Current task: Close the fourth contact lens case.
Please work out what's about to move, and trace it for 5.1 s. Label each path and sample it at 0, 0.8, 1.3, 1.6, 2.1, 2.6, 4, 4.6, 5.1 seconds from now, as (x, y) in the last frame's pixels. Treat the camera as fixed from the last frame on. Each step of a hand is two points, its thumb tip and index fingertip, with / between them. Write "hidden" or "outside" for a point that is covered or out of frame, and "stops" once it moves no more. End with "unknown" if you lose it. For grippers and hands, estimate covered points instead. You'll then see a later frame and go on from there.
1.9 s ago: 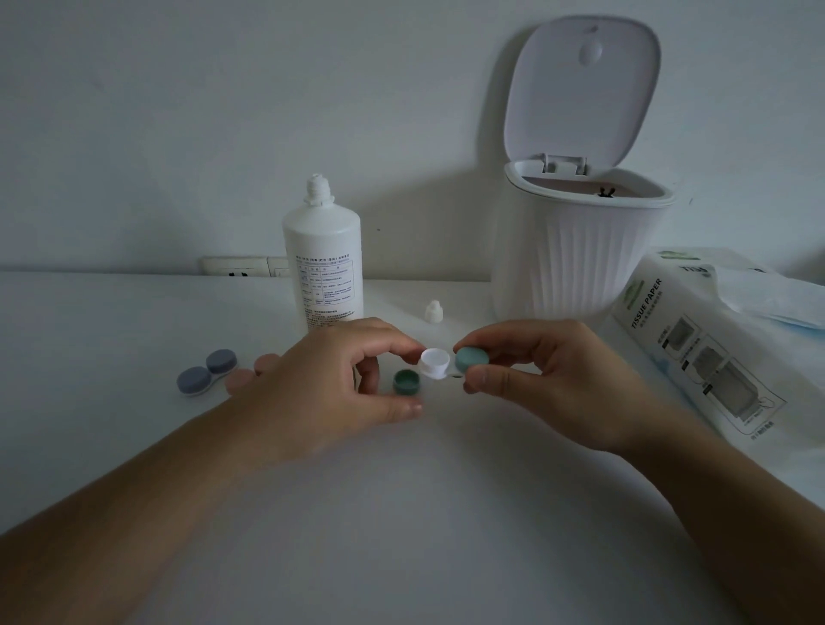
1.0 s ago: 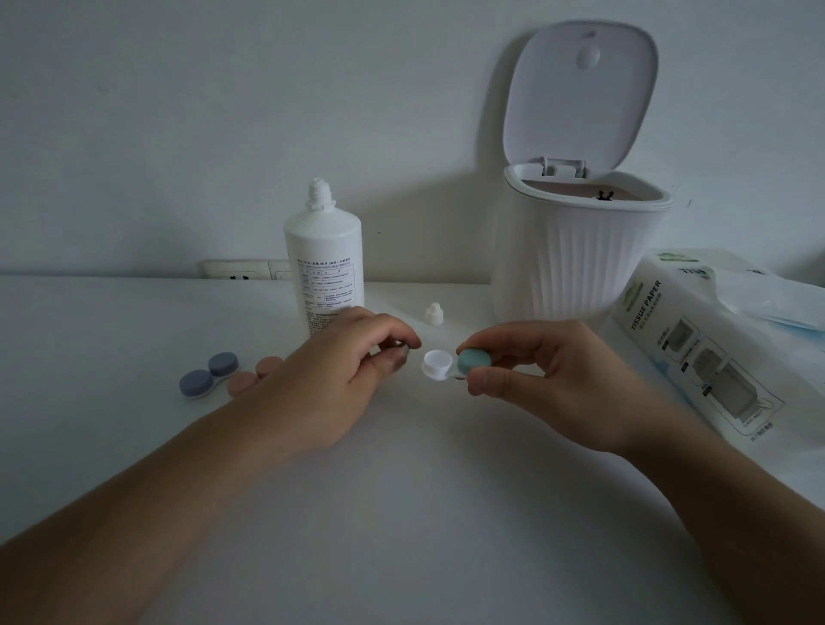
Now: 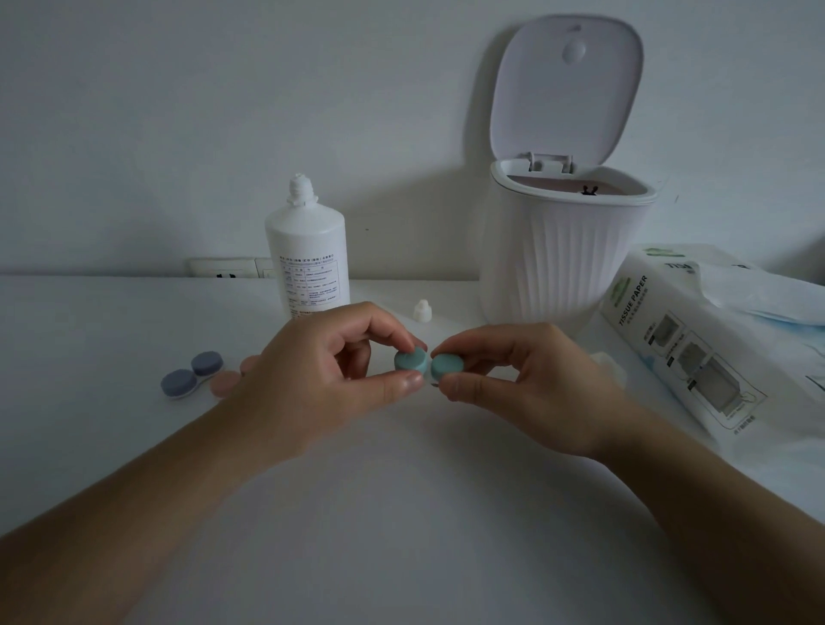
white and teal contact lens case: (431, 369) (434, 362) (429, 366) (429, 365) (430, 366) (429, 366) (421, 375) (420, 383) (417, 387)
teal lens case cap: (411, 360) (416, 357) (410, 360) (410, 358) (410, 361) (410, 361) (402, 370) (400, 378) (398, 384)
left hand: (418, 379)/(412, 347) (410, 376)/(418, 347) (427, 381)/(418, 339) (422, 385)/(431, 316) (420, 396)/(436, 336) (419, 389)/(430, 342) (421, 389)/(412, 374) (414, 403)/(409, 382) (419, 405)/(416, 375)
right hand: (442, 382)/(430, 358) (446, 373)/(436, 352) (442, 377)/(430, 353) (441, 376)/(431, 353) (443, 375)/(430, 353) (442, 375)/(429, 352) (436, 393)/(424, 369) (436, 401)/(421, 376) (434, 401)/(418, 379)

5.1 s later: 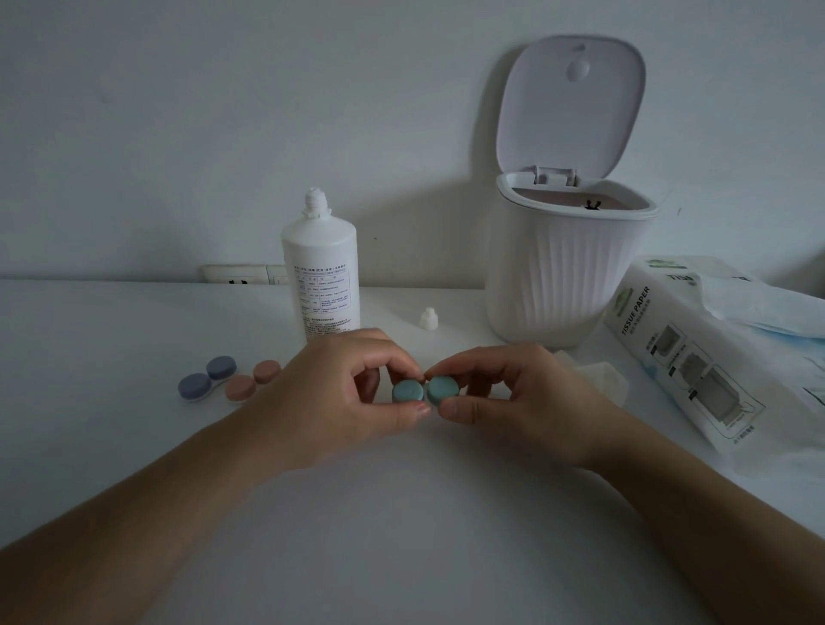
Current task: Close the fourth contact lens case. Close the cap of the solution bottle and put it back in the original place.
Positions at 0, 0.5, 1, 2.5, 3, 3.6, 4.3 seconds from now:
white and teal contact lens case: (425, 393) (386, 397) (340, 402) (332, 408) stops
teal lens case cap: (407, 390) (371, 394) (326, 404) (317, 412) stops
white solution bottle: (322, 278) (322, 278) (322, 278) (317, 275) (340, 285) (346, 302) (339, 312)
small white bottle cap: (428, 318) (428, 318) (428, 318) (428, 318) (428, 324) (457, 290) (438, 314)
left hand: (427, 410)/(424, 381) (391, 409)/(381, 390) (348, 415)/(321, 403) (356, 315)/(324, 242) (371, 337)/(351, 248) (357, 350)/(349, 261) (349, 346)/(353, 271)
right hand: (441, 407)/(427, 386) (455, 383)/(454, 376) (457, 383)/(460, 392) (420, 314)/(441, 297) (423, 323)/(432, 331) (450, 304)/(451, 277) (435, 320)/(437, 316)

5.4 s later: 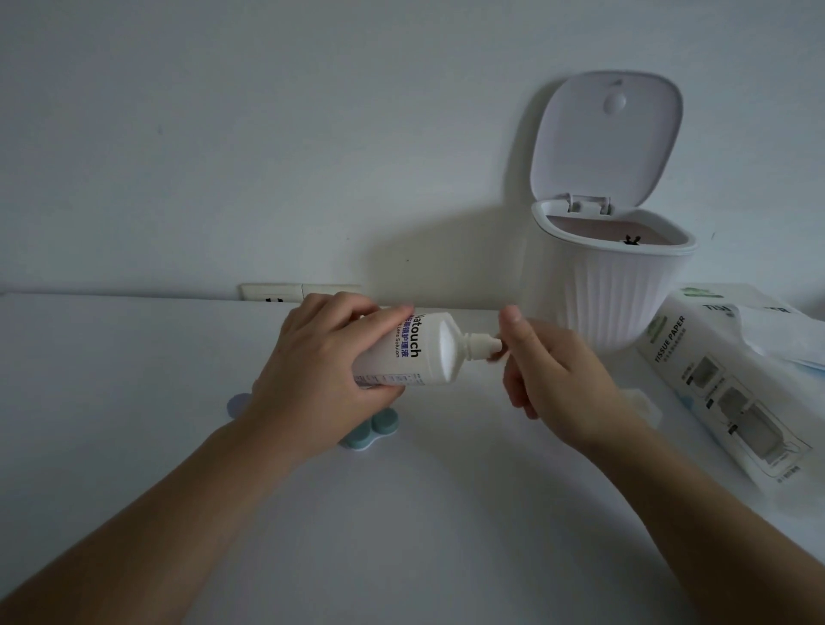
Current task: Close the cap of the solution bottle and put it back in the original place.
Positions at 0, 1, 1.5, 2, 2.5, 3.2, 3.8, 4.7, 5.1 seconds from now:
white solution bottle: (389, 349) (403, 357) (425, 354) (417, 307) (520, 332) (582, 393) outside hidden hidden
small white bottle cap: (483, 345) (508, 341) (521, 339) (496, 231) (586, 158) (551, 263) outside hidden hidden
left hand: (393, 383)/(400, 307) (417, 389)/(417, 306) (422, 399)/(409, 315) (442, 358)/(407, 296) (507, 395)/(539, 315) (362, 398)/(391, 385) (453, 195)/(509, 201) unknown
right hand: (506, 310)/(488, 364) (486, 335)/(510, 377) (523, 315)/(540, 368) (493, 316)/(480, 319) (500, 348)/(478, 320) (613, 377)/(553, 370) outside unknown

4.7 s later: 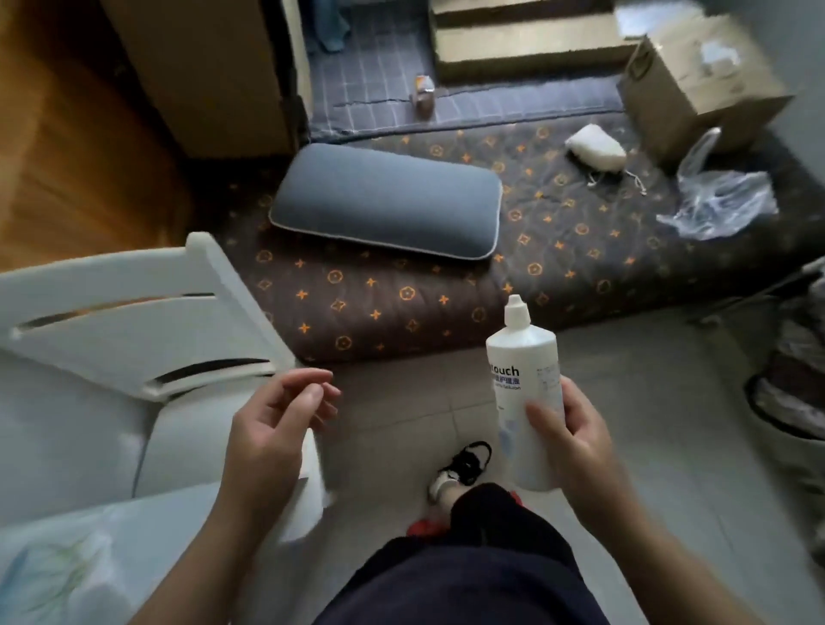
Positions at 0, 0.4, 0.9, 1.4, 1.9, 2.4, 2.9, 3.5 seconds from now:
white solution bottle: (527, 402) (711, 343) outside outside outside outside outside outside
small white bottle cap: (517, 311) (729, 262) outside outside outside outside outside outside
left hand: (311, 391)/(334, 381) (529, 242)/(539, 243) (685, 187)/(697, 194) (793, 176)/(818, 178) outside outside outside outside
right hand: (526, 405)/(513, 383) (719, 341)/(695, 328) outside/(812, 319) outside outside outside outside outside

